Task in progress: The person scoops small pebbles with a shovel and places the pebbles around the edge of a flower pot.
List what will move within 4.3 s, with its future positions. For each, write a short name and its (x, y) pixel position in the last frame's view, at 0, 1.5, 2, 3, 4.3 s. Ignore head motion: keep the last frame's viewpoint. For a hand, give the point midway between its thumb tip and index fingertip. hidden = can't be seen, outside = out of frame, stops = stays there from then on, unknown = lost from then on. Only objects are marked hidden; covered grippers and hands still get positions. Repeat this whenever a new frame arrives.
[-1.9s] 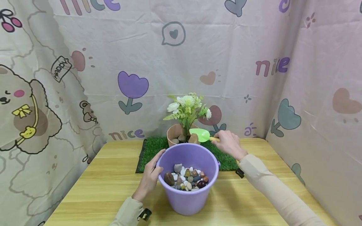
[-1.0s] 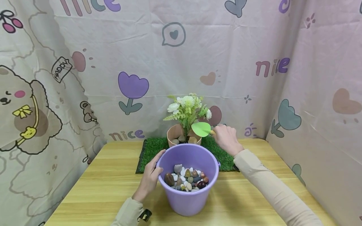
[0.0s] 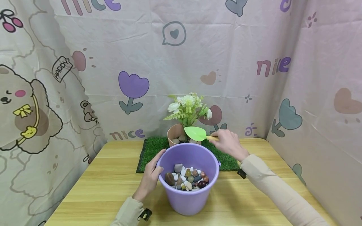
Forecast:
green shovel with orange handle: (199, 134) (190, 165) (190, 175) (184, 174) (186, 161)
large brown oval pebble: (170, 179) (170, 179) (170, 179) (171, 175) (171, 160)
right hand: (207, 139) (200, 166) (201, 173) (191, 173) (193, 159)

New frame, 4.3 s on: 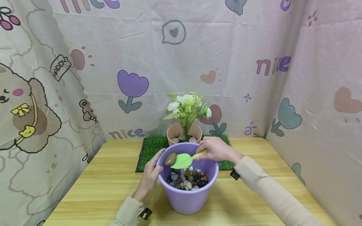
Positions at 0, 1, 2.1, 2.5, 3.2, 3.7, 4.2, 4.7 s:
green shovel with orange handle: (186, 160) (188, 157) (195, 142) (196, 138) (189, 138) (186, 139) (186, 135) (188, 133)
large brown oval pebble: (170, 159) (173, 156) (185, 139) (189, 135) (181, 139) hidden hidden hidden
right hand: (193, 159) (195, 156) (204, 144) (203, 140) (194, 141) (192, 142) (195, 136) (196, 139)

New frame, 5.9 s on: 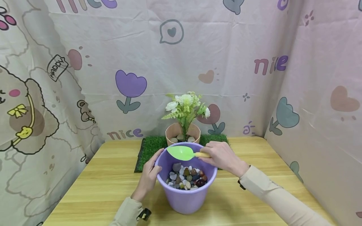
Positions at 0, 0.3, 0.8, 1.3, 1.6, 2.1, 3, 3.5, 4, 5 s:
green shovel with orange handle: (184, 153) (185, 160) (189, 170) (190, 168) (189, 165) (185, 162) (186, 159) (186, 158) (189, 154) (192, 136)
light grey pebble: (176, 167) (176, 167) (176, 167) (180, 167) (178, 164) (172, 159) (172, 156) (173, 156) (176, 150) (180, 133)
right hand: (196, 159) (195, 162) (201, 169) (198, 168) (195, 167) (195, 163) (195, 162) (195, 161) (199, 157) (198, 137)

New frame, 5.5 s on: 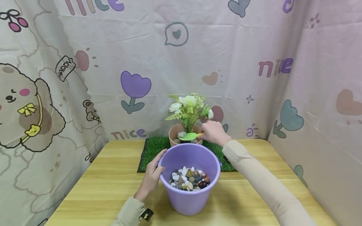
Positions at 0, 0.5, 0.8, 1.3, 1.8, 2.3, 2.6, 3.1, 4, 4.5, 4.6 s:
green shovel with orange handle: (191, 136) (190, 136) (189, 134) (189, 135) (191, 139) (198, 143) (200, 150) (196, 165) (199, 173) (200, 172) (201, 171)
right hand: (196, 138) (195, 137) (195, 136) (194, 137) (199, 144) (205, 149) (207, 156) (205, 166) stops

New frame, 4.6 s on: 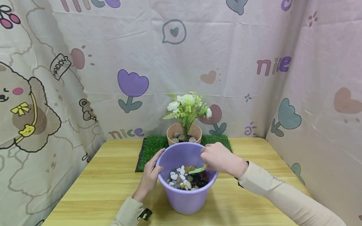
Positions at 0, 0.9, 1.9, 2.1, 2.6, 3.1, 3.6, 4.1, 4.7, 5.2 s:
green shovel with orange handle: (199, 170) (194, 165) (190, 166) (189, 165) (185, 168) (185, 166) (184, 162) (184, 159) (183, 160) (189, 158)
pair of small amber and brown pebbles: (190, 169) (182, 167) (179, 168) (177, 168) (172, 170) (175, 168) (170, 163) (170, 161) (168, 164) (177, 160)
right hand: (205, 168) (201, 164) (197, 166) (196, 164) (192, 166) (192, 164) (192, 159) (192, 155) (192, 155) (199, 155)

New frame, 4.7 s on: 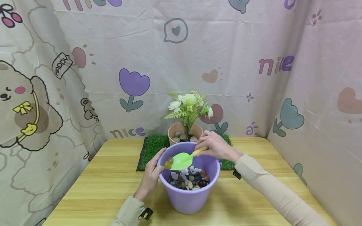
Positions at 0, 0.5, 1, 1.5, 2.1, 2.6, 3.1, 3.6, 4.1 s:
green shovel with orange handle: (184, 160) (190, 158) (191, 157) (191, 155) (191, 154) (196, 146) (203, 137) (205, 135) (204, 133)
pair of small amber and brown pebbles: (169, 163) (178, 160) (180, 158) (184, 154) (184, 153) (189, 144) (196, 136) (197, 133) hidden
right hand: (193, 155) (200, 155) (201, 155) (202, 156) (203, 155) (207, 149) (211, 140) (210, 137) (210, 135)

